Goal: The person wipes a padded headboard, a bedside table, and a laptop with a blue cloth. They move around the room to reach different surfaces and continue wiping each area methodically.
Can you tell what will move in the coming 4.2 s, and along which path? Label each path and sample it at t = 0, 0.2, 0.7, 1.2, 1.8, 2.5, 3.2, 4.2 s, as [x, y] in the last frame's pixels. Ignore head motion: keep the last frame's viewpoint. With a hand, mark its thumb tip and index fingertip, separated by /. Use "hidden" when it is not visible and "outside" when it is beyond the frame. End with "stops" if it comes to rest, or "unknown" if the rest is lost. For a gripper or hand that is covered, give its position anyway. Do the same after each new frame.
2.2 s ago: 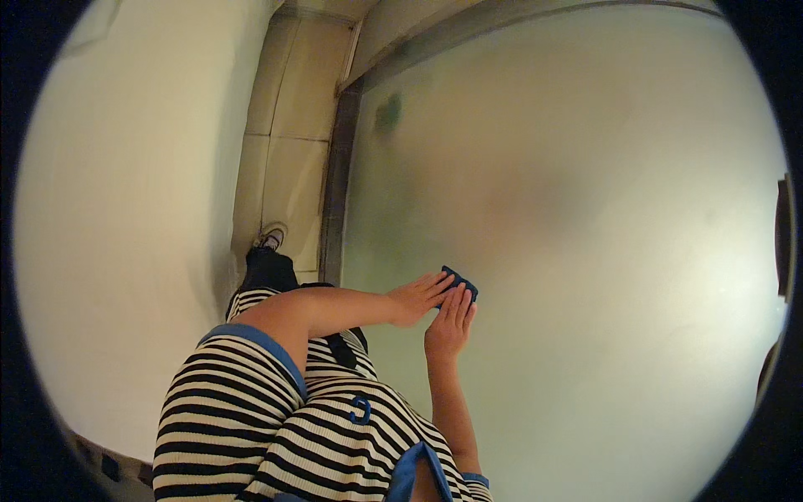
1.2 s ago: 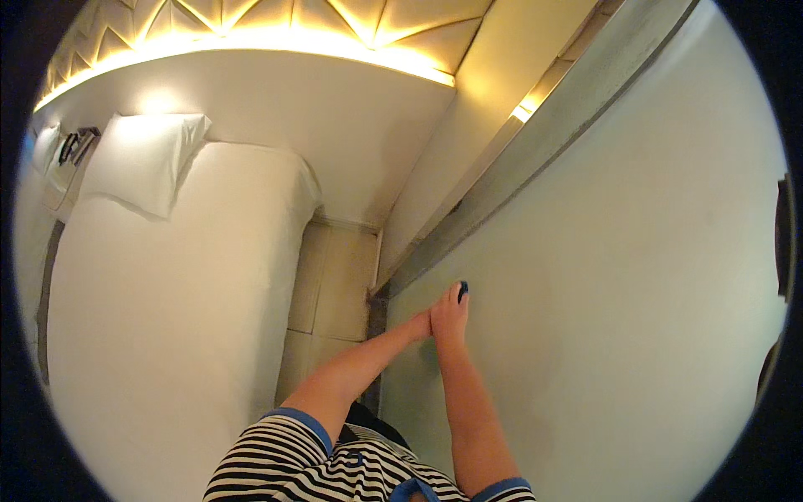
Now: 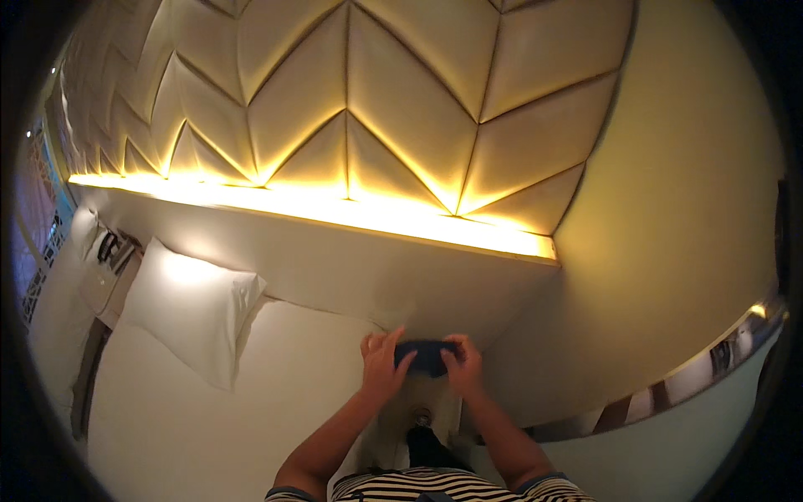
blue cloth: [427, 355] [431, 255] [445, 128] [384, 56] [414, 117] [360, 73] [359, 101] [431, 148]
left hand: [410, 352]/[401, 327] [417, 245]/[403, 219] [440, 141]/[438, 123] [382, 61]/[376, 43] [404, 127]/[406, 111] [351, 84]/[351, 63] [364, 116]/[351, 95] [418, 164]/[421, 137]
right hand: [443, 350]/[445, 341] [450, 261]/[454, 250] [448, 153]/[458, 130] [377, 85]/[392, 55] [425, 143]/[422, 121] [370, 102]/[367, 79] [370, 130]/[365, 113] [439, 170]/[438, 150]

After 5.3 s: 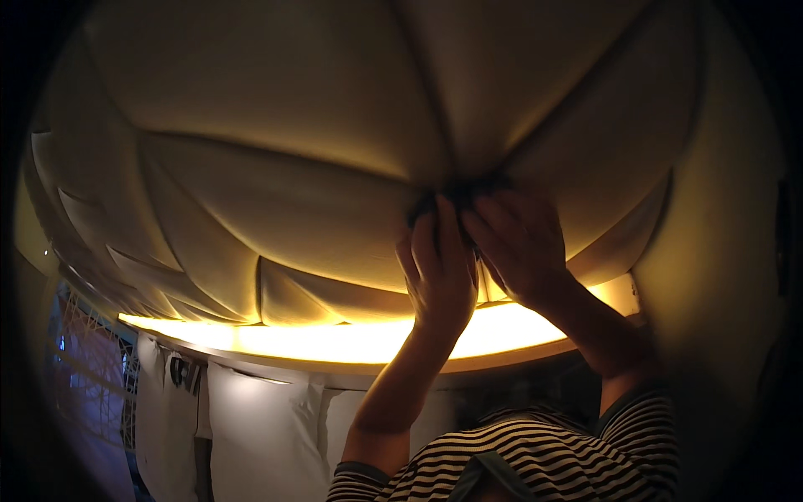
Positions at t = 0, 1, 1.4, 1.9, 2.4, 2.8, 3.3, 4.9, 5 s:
blue cloth: [459, 201] [653, 59] [636, 119] [633, 107] [605, 172] [528, 253] [635, 163] [510, 289] [511, 291]
left hand: [459, 231]/[444, 196] [638, 106]/[633, 46] [611, 163]/[625, 112] [611, 141]/[625, 89] [573, 197]/[600, 165] [513, 268]/[527, 247] [618, 190]/[635, 155] [497, 306]/[511, 295] [496, 306]/[510, 297]
right hand: [481, 243]/[471, 216] [661, 86]/[665, 60] [657, 154]/[654, 126] [637, 147]/[646, 106] [603, 211]/[614, 186] [532, 278]/[533, 266] [632, 206]/[644, 180] [519, 315]/[520, 299] [518, 316]/[519, 300]

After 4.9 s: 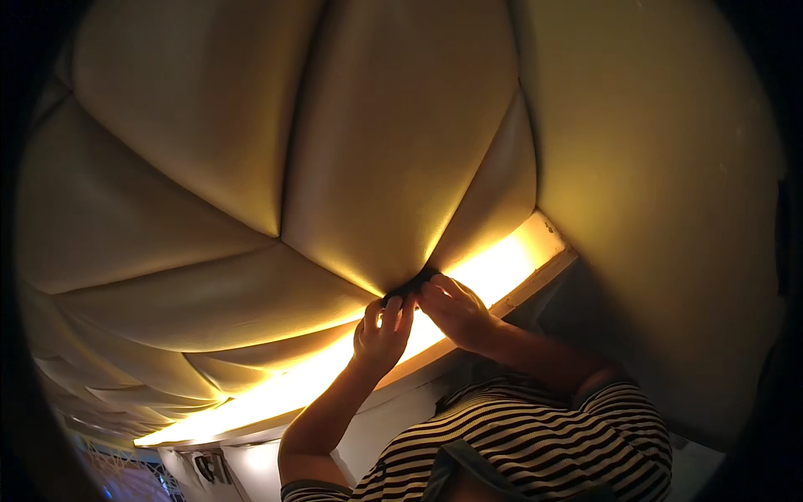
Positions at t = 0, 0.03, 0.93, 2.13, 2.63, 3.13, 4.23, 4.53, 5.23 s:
blue cloth: [409, 287] [411, 288] [492, 221] [489, 250] [414, 301] [530, 230] [376, 355] [385, 325] [325, 365]
left hand: [404, 308]/[411, 294] [404, 308]/[411, 295] [477, 251]/[484, 229] [478, 281]/[481, 261] [410, 327]/[414, 306] [533, 274]/[523, 246] [366, 367]/[362, 351] [405, 353]/[386, 334] [343, 379]/[330, 367]
right hand: [430, 307]/[421, 294] [430, 309]/[421, 295] [502, 247]/[500, 231] [499, 274]/[496, 259] [429, 321]/[425, 312] [537, 249]/[535, 235] [397, 350]/[381, 335] [423, 354]/[402, 337] [358, 376]/[330, 371]

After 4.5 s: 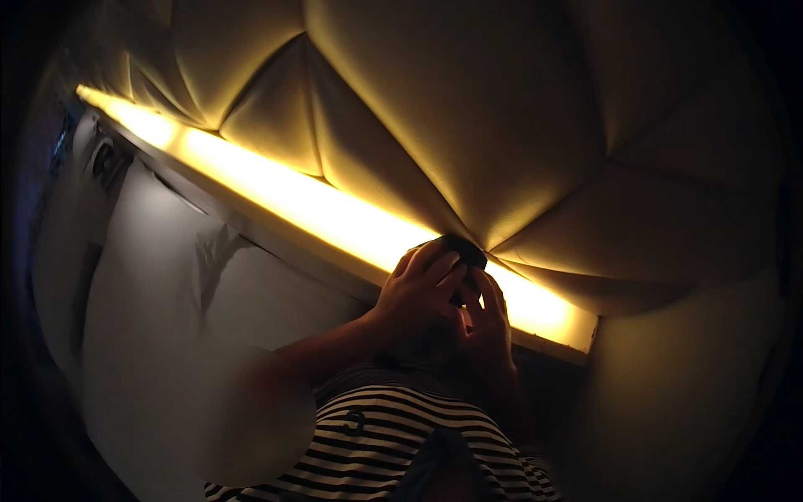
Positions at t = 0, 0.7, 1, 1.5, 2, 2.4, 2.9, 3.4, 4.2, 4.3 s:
blue cloth: [463, 255] [368, 218] [471, 263] [489, 270] [352, 239] [491, 300] [406, 238] [301, 187] [244, 167] [238, 162]
left hand: [445, 290]/[458, 263] [364, 246]/[367, 223] [463, 293]/[466, 274] [486, 304]/[479, 284] [341, 248]/[353, 230] [474, 318]/[474, 305] [402, 269]/[396, 251] [305, 215]/[304, 198] [241, 190]/[240, 170] [238, 183]/[235, 166]
right hand: [458, 307]/[464, 279] [385, 261]/[370, 229] [480, 300]/[473, 275] [477, 306]/[487, 279] [368, 268]/[353, 236] [491, 329]/[488, 304] [409, 280]/[403, 252] [311, 217]/[299, 199] [269, 193]/[245, 175] [262, 189]/[241, 170]

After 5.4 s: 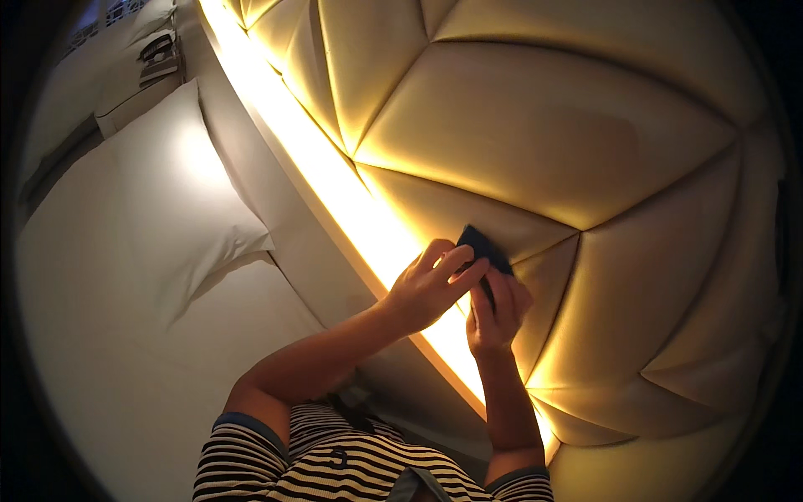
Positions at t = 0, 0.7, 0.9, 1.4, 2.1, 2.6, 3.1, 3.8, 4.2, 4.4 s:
blue cloth: [483, 255] [410, 183] [453, 202] [466, 205] [490, 246] [423, 222] [511, 243] [469, 277] [523, 282] [504, 333]
left hand: [458, 281]/[485, 264] [390, 208]/[404, 183] [427, 226]/[447, 201] [443, 233]/[459, 207] [468, 273]/[480, 249] [411, 251]/[415, 232] [487, 265]/[497, 249] [451, 304]/[461, 288] [500, 302]/[513, 286] [482, 351]/[496, 339]
right hand: [479, 289]/[475, 278] [406, 217]/[404, 199] [444, 241]/[444, 222] [458, 243]/[457, 229] [485, 276]/[486, 267] [419, 263]/[417, 243] [511, 266]/[514, 262] [464, 305]/[467, 294] [517, 314]/[522, 306] [497, 359]/[500, 352]

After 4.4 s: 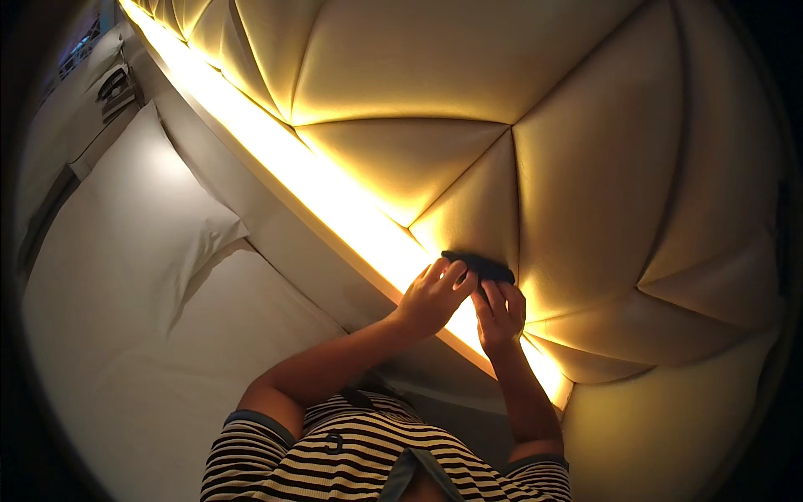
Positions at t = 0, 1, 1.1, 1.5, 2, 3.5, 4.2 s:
blue cloth: [479, 269] [487, 292] [488, 290] [490, 226] [430, 130] [402, 64] [323, 60]
left hand: [460, 291]/[471, 276] [472, 311]/[484, 298] [473, 310]/[486, 297] [470, 254]/[487, 237] [412, 165]/[416, 136] [397, 109]/[388, 71] [330, 87]/[316, 63]
right hand: [478, 298]/[479, 290] [489, 321]/[487, 311] [489, 319]/[488, 310] [484, 262]/[486, 251] [426, 167]/[423, 150] [394, 97]/[386, 86] [322, 89]/[317, 77]

